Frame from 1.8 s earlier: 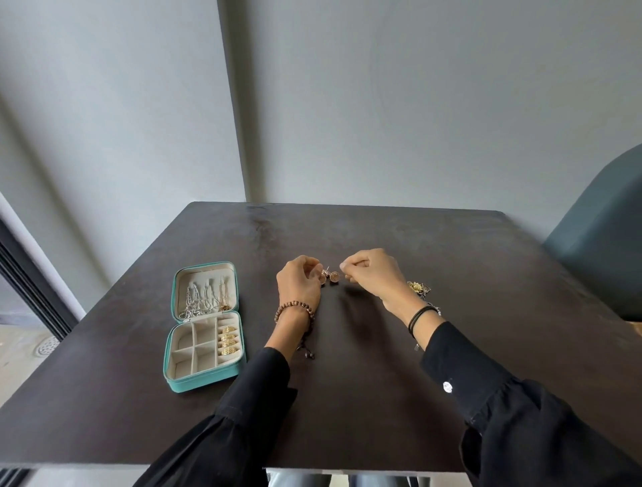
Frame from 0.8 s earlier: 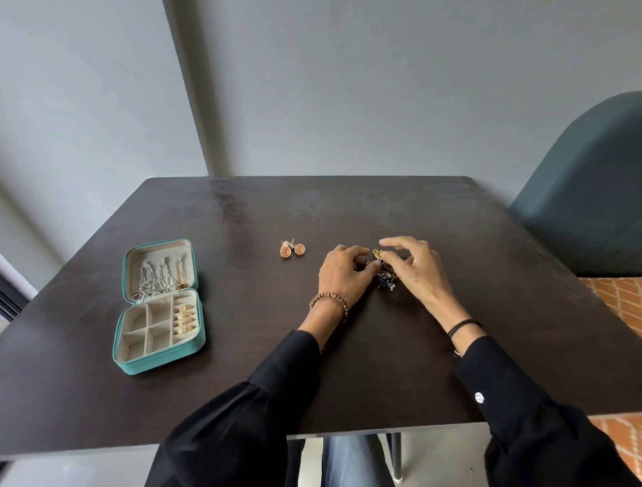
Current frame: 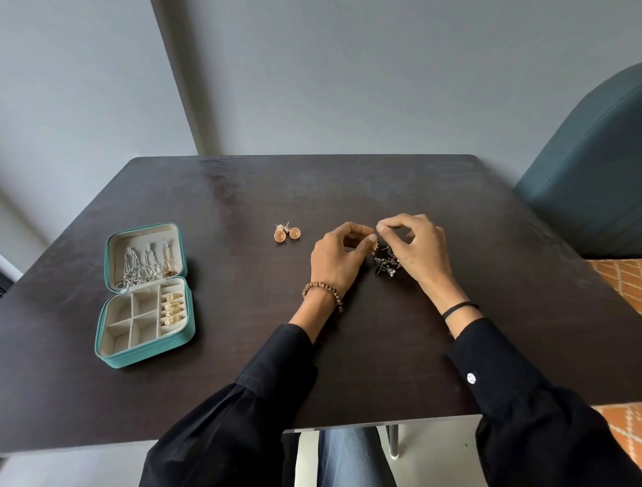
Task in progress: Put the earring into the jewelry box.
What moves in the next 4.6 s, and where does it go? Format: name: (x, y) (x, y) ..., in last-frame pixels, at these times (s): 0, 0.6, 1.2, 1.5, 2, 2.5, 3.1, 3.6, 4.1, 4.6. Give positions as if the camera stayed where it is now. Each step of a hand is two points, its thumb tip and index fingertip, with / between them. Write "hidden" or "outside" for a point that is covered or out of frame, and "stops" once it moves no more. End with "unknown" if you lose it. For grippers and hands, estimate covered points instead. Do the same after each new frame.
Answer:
gold and green earring: (375, 247) (378, 241) (368, 240) (366, 240) (364, 239) (367, 242) (351, 238) (307, 268) (287, 268) (279, 260)
gold and green earring: (383, 240) (388, 241) (382, 244) (380, 249) (370, 239) (372, 239) (371, 233) (319, 254) (299, 262) (294, 255)
left hand: (374, 235)/(372, 234) (377, 229)/(371, 238) (364, 221)/(361, 234) (370, 223)/(366, 232) (358, 225)/(360, 223) (366, 228)/(366, 228) (341, 217)/(358, 226) (309, 256)/(308, 251) (287, 251)/(288, 252) (277, 238)/(278, 244)
right hand: (382, 227)/(378, 226) (382, 221)/(388, 221) (371, 231)/(382, 232) (369, 233)/(380, 232) (371, 233)/(368, 225) (373, 223)/(377, 229) (395, 198)/(370, 222) (320, 256)/(317, 245) (300, 254)/(298, 249) (299, 245)/(301, 241)

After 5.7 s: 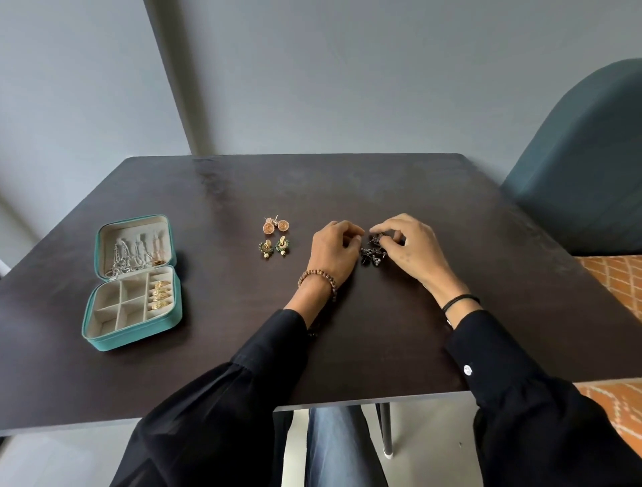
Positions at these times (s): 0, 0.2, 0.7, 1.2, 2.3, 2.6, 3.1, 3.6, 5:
silver triangle earring: hidden hidden (363, 228) hidden hidden hidden hidden (285, 267) hidden
silver triangle earring: hidden hidden hidden hidden (381, 247) (384, 249) (350, 257) (310, 267) hidden
left hand: (354, 237)/(360, 235) (352, 236)/(359, 233) (368, 228)/(367, 221) (360, 223)/(362, 217) (356, 226)/(361, 224) (357, 234)/(364, 233) (343, 245)/(347, 239) (257, 239)/(291, 253) (328, 265)/(332, 259)
right hand: (382, 239)/(370, 234) (381, 237)/(376, 232) (374, 229)/(373, 223) (385, 246)/(383, 243) (385, 243)/(388, 242) (383, 238)/(393, 234) (347, 245)/(351, 242) (332, 223)/(304, 252) (351, 254)/(348, 251)

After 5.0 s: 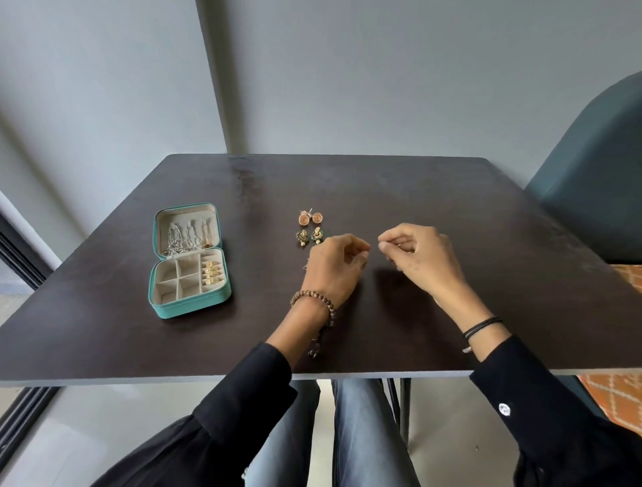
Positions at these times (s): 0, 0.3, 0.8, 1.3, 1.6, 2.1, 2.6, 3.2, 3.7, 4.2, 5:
silver dangling earring: (399, 248) (399, 248) (401, 250) (404, 251) (394, 250) (391, 241) (389, 246) (387, 244) (389, 250) (379, 246) (380, 249)
silver dangling earring: (404, 242) (404, 242) (420, 240) (413, 229) (433, 220) (398, 237) (397, 241) (398, 236) (404, 228) (414, 229) (411, 237)
left hand: (363, 252)/(367, 247) (389, 259)/(390, 248) (400, 244)/(398, 238) (390, 238)/(396, 237) (387, 230)/(394, 229) (387, 228)/(391, 224) (393, 230)/(387, 217) (391, 222)/(390, 217) (390, 219)/(391, 220) (384, 219)/(387, 221) (388, 223)/(390, 217)
right hand: (384, 244)/(381, 241) (413, 239)/(410, 230) (402, 239)/(399, 235) (420, 221)/(422, 223) (435, 212)/(447, 215) (401, 225)/(401, 221) (395, 236)/(397, 227) (401, 224)/(403, 222) (408, 219)/(407, 212) (426, 201)/(407, 213) (406, 220)/(403, 216)

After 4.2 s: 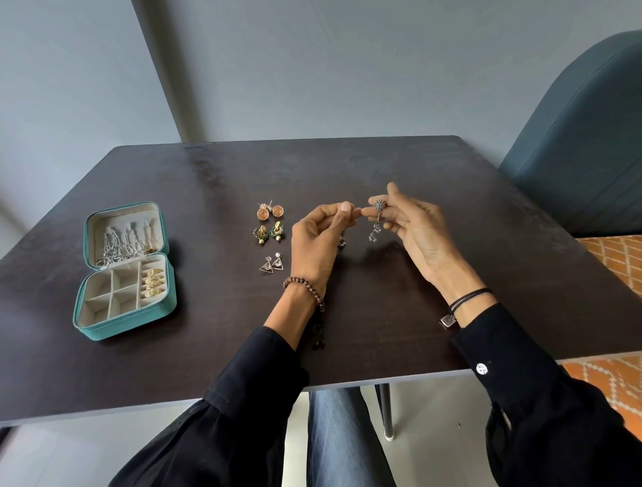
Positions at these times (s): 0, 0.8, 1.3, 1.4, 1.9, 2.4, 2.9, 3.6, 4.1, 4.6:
silver dangling earring: (342, 240) (343, 243) (331, 235) (306, 229) (191, 225) (80, 248) (73, 277) (86, 288) (96, 291) (96, 291)
silver dangling earring: (377, 220) (375, 229) (353, 230) (340, 234) (226, 222) (108, 247) (88, 272) (100, 281) (102, 285) (105, 289)
left hand: (346, 209)/(350, 211) (350, 214)/(353, 207) (329, 198)/(337, 199) (307, 193)/(320, 196) (192, 186)/(208, 181) (74, 220)/(79, 212) (56, 255)/(65, 251) (81, 274)/(89, 272) (73, 261)/(81, 256) (228, 257)/(236, 248)
right hand: (390, 188)/(372, 202) (370, 210)/(368, 205) (348, 204)/(343, 212) (339, 192)/(329, 209) (225, 181)/(216, 202) (105, 216)/(103, 217) (95, 245)/(92, 248) (99, 276)/(100, 269) (126, 260)/(122, 254) (253, 247)/(250, 243)

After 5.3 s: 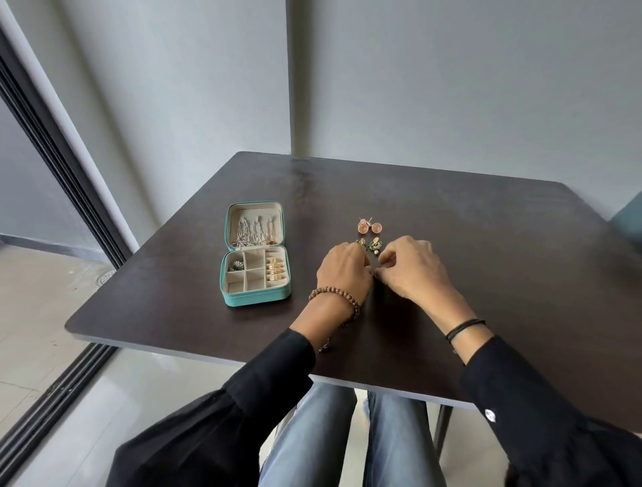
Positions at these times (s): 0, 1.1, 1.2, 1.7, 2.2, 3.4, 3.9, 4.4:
silver triangle earring: hidden (358, 268) (358, 268) (353, 264) hidden hidden (254, 265) (254, 265)
silver triangle earring: hidden hidden hidden (374, 265) (317, 256) hidden (259, 264) (259, 264)
left hand: (366, 265)/(364, 265) (354, 260)/(364, 259) (353, 260)/(364, 259) (338, 275)/(363, 258) (309, 242)/(308, 234) (317, 238)/(322, 234) (360, 236)/(351, 229) (367, 240)/(368, 239)
right hand: (375, 267)/(378, 259) (371, 263)/(370, 255) (372, 262)/(370, 256) (402, 224)/(365, 253) (316, 251)/(315, 241) (332, 246)/(332, 242) (374, 232)/(381, 244) (375, 241)/(373, 238)

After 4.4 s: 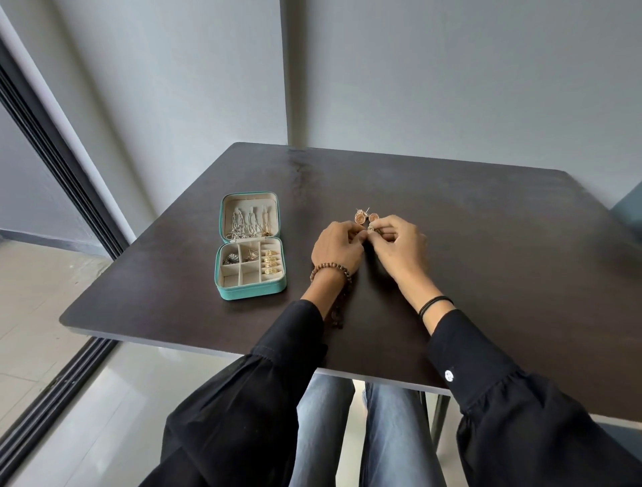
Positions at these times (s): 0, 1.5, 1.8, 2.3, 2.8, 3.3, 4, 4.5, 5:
gold and green earring: hidden (333, 227) (312, 227) (222, 242) (222, 261) (238, 276) (233, 280) stops
gold and green earring: hidden (357, 235) (336, 235) (258, 249) (236, 281) hidden hidden (235, 283) (235, 283)
left hand: (363, 230)/(365, 230) (325, 203)/(341, 213) (299, 200)/(319, 212) (218, 238)/(219, 229) (213, 256)/(210, 249) (229, 265)/(229, 261) (262, 232)/(265, 229) (347, 207)/(351, 208) (358, 213)/(358, 215)
right hand: (372, 232)/(370, 228) (378, 200)/(355, 223) (360, 191)/(329, 224) (251, 250)/(247, 238) (227, 279)/(226, 268) (246, 263)/(244, 259) (282, 245)/(279, 240) (368, 219)/(371, 215) (369, 218)/(370, 218)

